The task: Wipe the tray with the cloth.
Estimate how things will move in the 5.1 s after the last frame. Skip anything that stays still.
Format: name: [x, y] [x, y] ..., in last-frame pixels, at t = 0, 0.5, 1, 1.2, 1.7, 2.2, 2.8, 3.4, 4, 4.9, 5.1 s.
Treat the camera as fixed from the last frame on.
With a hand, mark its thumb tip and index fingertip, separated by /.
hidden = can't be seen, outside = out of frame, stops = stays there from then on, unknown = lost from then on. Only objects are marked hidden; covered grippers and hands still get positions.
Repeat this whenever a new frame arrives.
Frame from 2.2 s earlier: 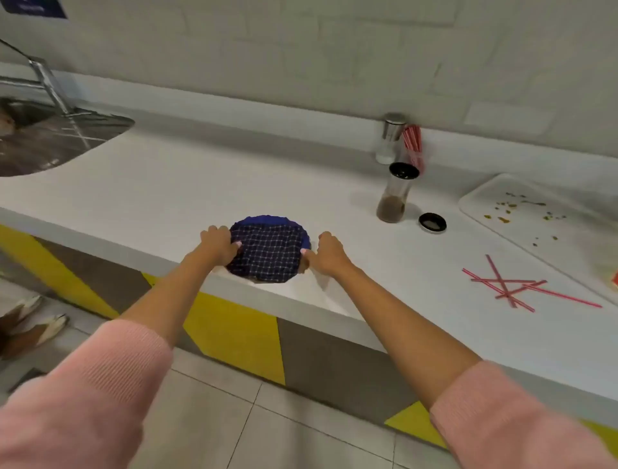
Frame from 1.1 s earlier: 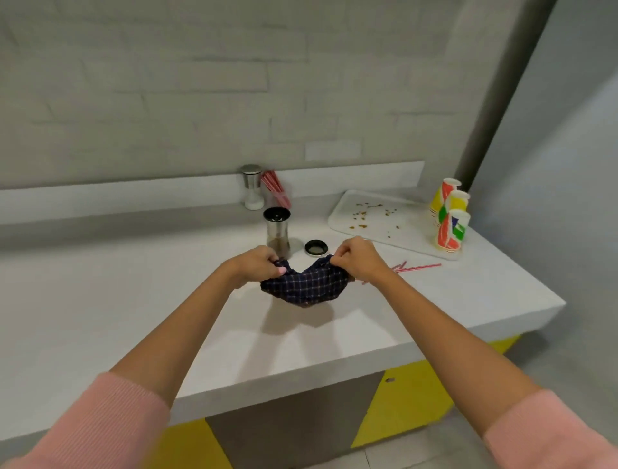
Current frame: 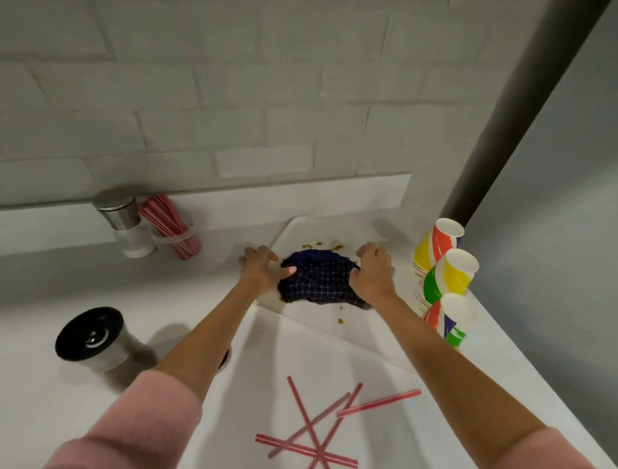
dark blue checked cloth: [321, 278] [337, 280] [319, 264] [345, 278] [333, 272] [338, 271] [350, 275] [310, 266] [311, 256] [335, 279] [308, 290]
left hand: [295, 267]/[275, 262] [264, 265]/[262, 259] [265, 264]/[263, 259] [264, 264]/[263, 259] [265, 263]/[265, 260] [265, 261]/[265, 258] [264, 264]/[263, 260] [263, 262]/[264, 261] [264, 261]/[264, 257] [260, 273]/[255, 267] [252, 279]/[250, 274]
right hand: [354, 270]/[361, 255] [321, 271]/[326, 256] [303, 254]/[304, 243] [330, 266]/[333, 253] [318, 265]/[321, 252] [327, 260]/[332, 248] [340, 261]/[347, 250] [296, 260]/[300, 249] [297, 248]/[298, 236] [320, 268]/[321, 253] [281, 290]/[284, 269]

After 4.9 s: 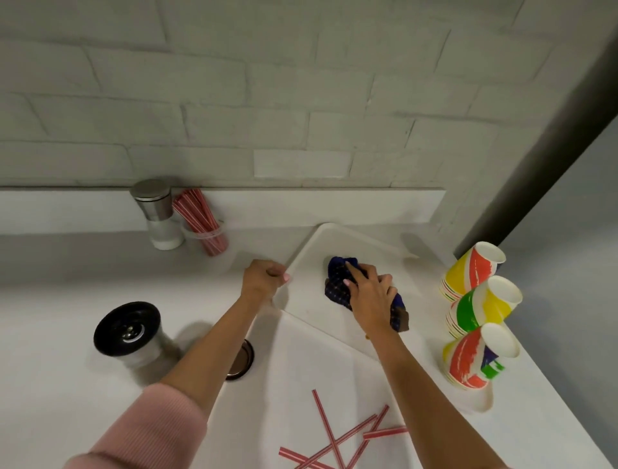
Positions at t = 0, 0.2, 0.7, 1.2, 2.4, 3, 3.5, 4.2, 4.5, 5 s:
dark blue checked cloth: [362, 292] [335, 299] [335, 290] [375, 291] [383, 292] [385, 322] [323, 287] [332, 298] [318, 325] [315, 308]
left hand: [287, 277]/[282, 271] [279, 284]/[276, 278] [280, 284]/[279, 278] [278, 283]/[279, 275] [277, 283]/[277, 275] [279, 284]/[279, 275] [280, 283]/[280, 275] [278, 282]/[278, 274] [275, 282]/[276, 280] [301, 303]/[303, 309]
right hand: [348, 279]/[349, 263] [309, 298]/[312, 276] [312, 281]/[313, 266] [357, 280]/[354, 266] [377, 274]/[375, 266] [374, 309]/[390, 291] [305, 282]/[306, 266] [322, 294]/[312, 280] [323, 310]/[311, 305] [315, 288]/[315, 275]

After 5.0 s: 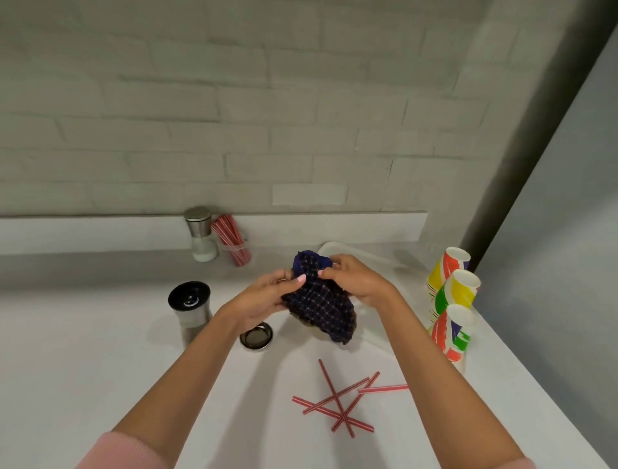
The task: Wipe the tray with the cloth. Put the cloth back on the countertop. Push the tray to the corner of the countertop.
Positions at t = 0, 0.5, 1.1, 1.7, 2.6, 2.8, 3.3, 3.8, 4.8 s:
dark blue checked cloth: [320, 298] [221, 377] outside outside outside stops
white plastic tray: [377, 300] [377, 300] [377, 300] [377, 300] [377, 300] [377, 300] [377, 300] [371, 298] [368, 276]
left hand: [307, 276]/[309, 286] [210, 331]/[208, 338] outside outside [233, 398]/[216, 393] [286, 370]/[271, 360] [305, 317]/[287, 292] [305, 308]/[287, 303] [329, 314]/[299, 300]
right hand: [317, 272]/[318, 268] [255, 339]/[258, 341] [29, 432]/[59, 425] [57, 411]/[54, 406] [349, 402]/[356, 392] [417, 390]/[430, 382] [470, 371]/[478, 368] [469, 362]/[466, 356] [454, 296]/[453, 293]

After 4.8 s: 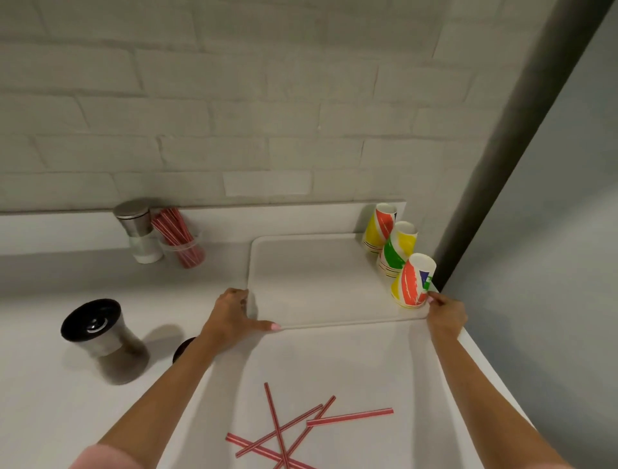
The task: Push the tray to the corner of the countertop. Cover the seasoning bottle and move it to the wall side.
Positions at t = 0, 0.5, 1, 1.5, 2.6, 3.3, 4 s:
glass pepper grinder: [106, 341] [106, 341] [106, 341] [106, 341] [116, 345] [116, 344] [120, 349]
round metal grinder lid: [185, 351] [185, 351] [185, 351] [185, 351] [96, 299] [87, 319] [97, 320]
left hand: [281, 328]/[251, 308] [281, 328]/[252, 310] [226, 359]/[204, 318] [109, 417]/[95, 388] [126, 360]/[104, 344] [134, 367]/[103, 345] [138, 360]/[116, 336]
right hand: [430, 299]/[430, 294] [429, 291]/[428, 291] [376, 316]/[387, 317] [171, 367]/[195, 332] [69, 314]/[113, 286] [70, 366]/[75, 306] [37, 334]/[107, 307]

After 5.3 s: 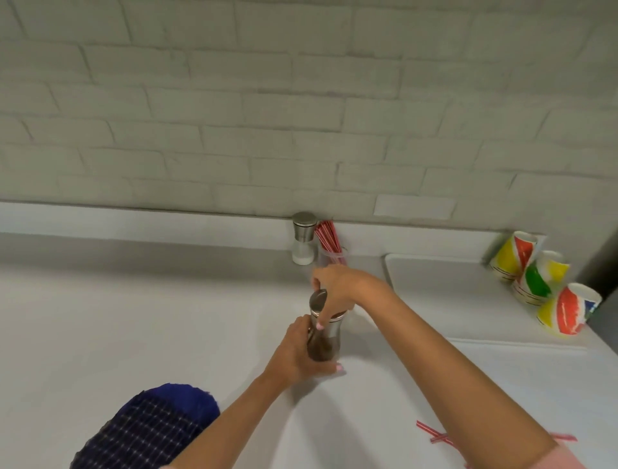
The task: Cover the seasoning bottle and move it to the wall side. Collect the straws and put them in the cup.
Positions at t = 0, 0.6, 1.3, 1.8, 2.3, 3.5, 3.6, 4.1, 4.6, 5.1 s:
glass pepper grinder: [325, 329] [275, 242] stops
round metal grinder lid: [325, 302] [272, 222] [273, 219] stops
small bunch of red straws: [435, 434] [435, 434] [435, 434] [435, 434] [435, 434] [456, 442] [450, 434] [400, 341] [336, 233] [333, 226]
small bunch of red straws: [562, 437] [562, 437] [562, 437] [562, 437] [562, 437] outside outside [474, 376] [380, 250] [348, 219]
left hand: [345, 363]/[323, 329] [282, 273]/[266, 257] [285, 262]/[272, 246] [295, 266]/[275, 265] [421, 368]/[414, 346] [436, 434]/[422, 415] [430, 431]/[419, 414] [386, 358]/[384, 359] [336, 246]/[334, 245] [335, 230]/[333, 233]
right hand: [318, 327]/[316, 290] [265, 236]/[268, 215] [268, 227]/[272, 209] [293, 230]/[293, 214] [451, 319]/[436, 308] [540, 468]/outside [552, 468]/outside [475, 383]/[472, 381] [379, 253]/[380, 253] [350, 223]/[348, 225]

